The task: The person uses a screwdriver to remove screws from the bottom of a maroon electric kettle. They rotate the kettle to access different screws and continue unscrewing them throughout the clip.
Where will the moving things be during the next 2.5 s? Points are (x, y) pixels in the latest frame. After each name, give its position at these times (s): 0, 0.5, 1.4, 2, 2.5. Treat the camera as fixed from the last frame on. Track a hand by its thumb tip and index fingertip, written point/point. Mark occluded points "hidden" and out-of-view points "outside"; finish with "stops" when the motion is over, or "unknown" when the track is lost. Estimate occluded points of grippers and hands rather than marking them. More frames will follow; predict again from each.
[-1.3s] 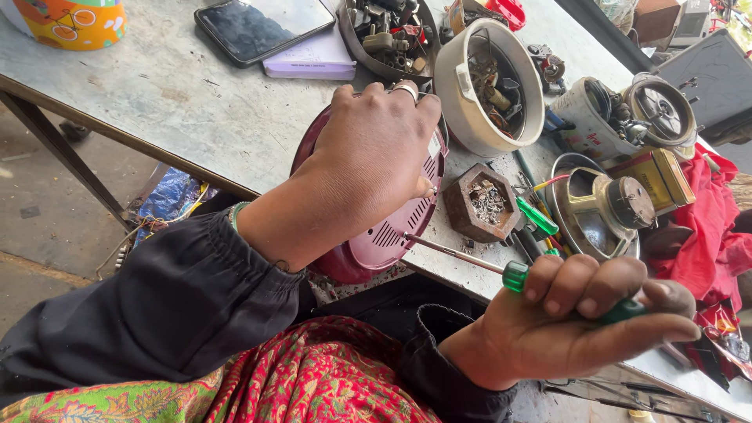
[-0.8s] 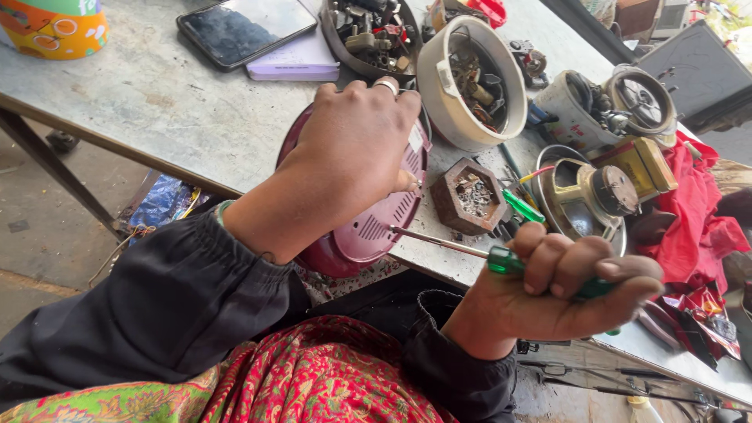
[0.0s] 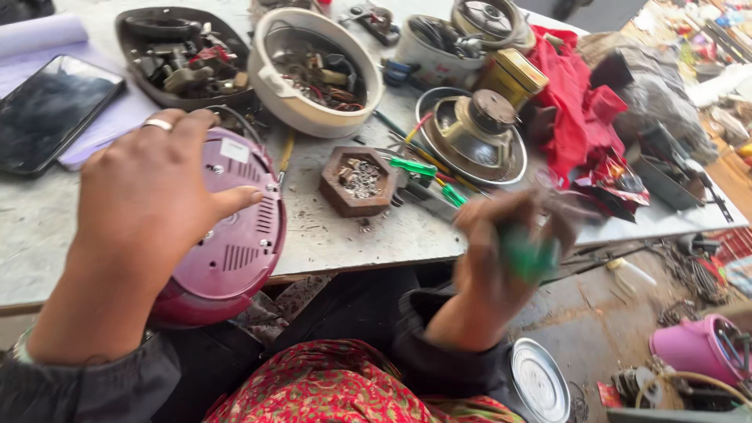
maroon electric kettle: (211, 229) (210, 227) (215, 221) (212, 224) (226, 223)
large green-handled screwdriver: (529, 253) (432, 167) (438, 183) stops
slim bright green screwdriver: (411, 167) (411, 167) (411, 167) (448, 189) (500, 171)
right hand: (472, 228)/(523, 206) (424, 177)/(431, 156) (453, 207)/(470, 202) (453, 211)/(464, 190) (510, 175)/(529, 168)

